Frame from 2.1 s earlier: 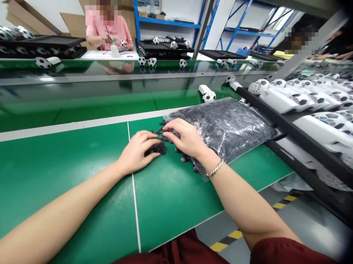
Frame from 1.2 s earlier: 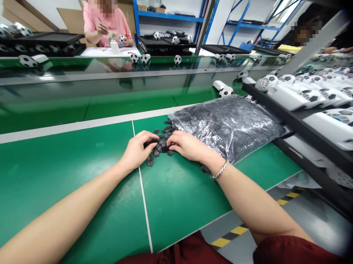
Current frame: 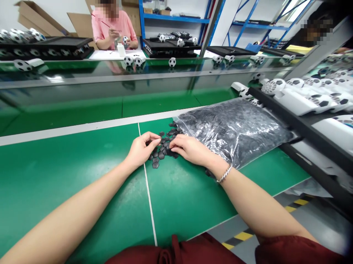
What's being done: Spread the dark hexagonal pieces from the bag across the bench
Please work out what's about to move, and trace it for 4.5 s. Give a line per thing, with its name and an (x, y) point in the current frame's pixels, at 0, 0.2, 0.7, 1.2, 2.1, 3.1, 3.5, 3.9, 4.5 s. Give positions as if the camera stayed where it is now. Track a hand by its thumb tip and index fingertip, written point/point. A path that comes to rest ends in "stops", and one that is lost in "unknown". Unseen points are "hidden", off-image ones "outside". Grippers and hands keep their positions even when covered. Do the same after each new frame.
left hand: (161, 139)/(161, 139) (160, 138)/(160, 140) (158, 137)/(158, 136) (157, 136)/(157, 135) (159, 139)/(160, 137) (159, 140)/(161, 139) (160, 141)/(162, 140) (160, 141)/(162, 140) (157, 151)/(156, 146)
right hand: (173, 148)/(170, 149) (170, 150)/(168, 146) (172, 152)/(173, 150) (168, 156)/(167, 154) (166, 160)/(161, 153) (164, 159)/(165, 159) (165, 159)/(163, 158) (161, 165)/(156, 162) (163, 157)/(161, 156)

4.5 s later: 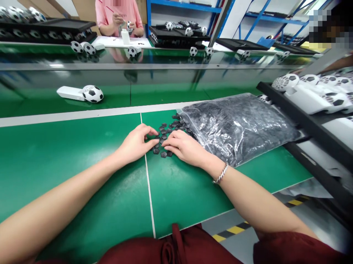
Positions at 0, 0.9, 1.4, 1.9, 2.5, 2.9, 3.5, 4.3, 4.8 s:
left hand: (159, 141)/(158, 137) (156, 147)/(156, 145) (155, 145)/(160, 136) (154, 145)/(157, 144) (153, 145)/(156, 142) (151, 141)/(155, 138) (155, 146)/(156, 139) (156, 148)/(158, 141) (159, 155)/(162, 146)
right hand: (165, 148)/(163, 147) (162, 151)/(159, 146) (163, 146)/(163, 147) (166, 144)/(161, 141) (165, 145)/(162, 139) (165, 145)/(165, 142) (168, 143)/(168, 139) (171, 136)/(170, 137) (169, 141)/(171, 141)

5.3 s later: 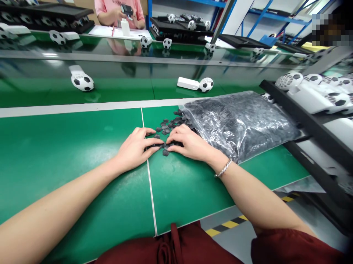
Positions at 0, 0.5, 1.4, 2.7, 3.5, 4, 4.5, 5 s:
left hand: (158, 147)/(163, 143) (159, 149)/(162, 141) (155, 139)/(156, 136) (155, 141)/(159, 136) (156, 143)/(159, 137) (156, 144)/(160, 140) (156, 142)/(160, 136) (163, 131)/(165, 126)
right hand: (167, 150)/(166, 145) (167, 151)/(166, 146) (168, 145)/(170, 144) (173, 133)/(168, 130) (176, 143)/(177, 142) (172, 149)/(175, 147) (181, 130)/(177, 127) (176, 132)/(171, 126)

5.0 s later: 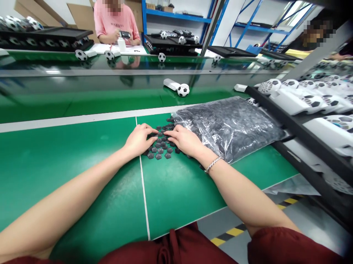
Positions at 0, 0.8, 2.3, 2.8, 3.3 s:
left hand: (158, 137)/(159, 133) (155, 133)/(159, 131) (153, 137)/(156, 134) (152, 135)/(155, 133) (154, 132)/(152, 124)

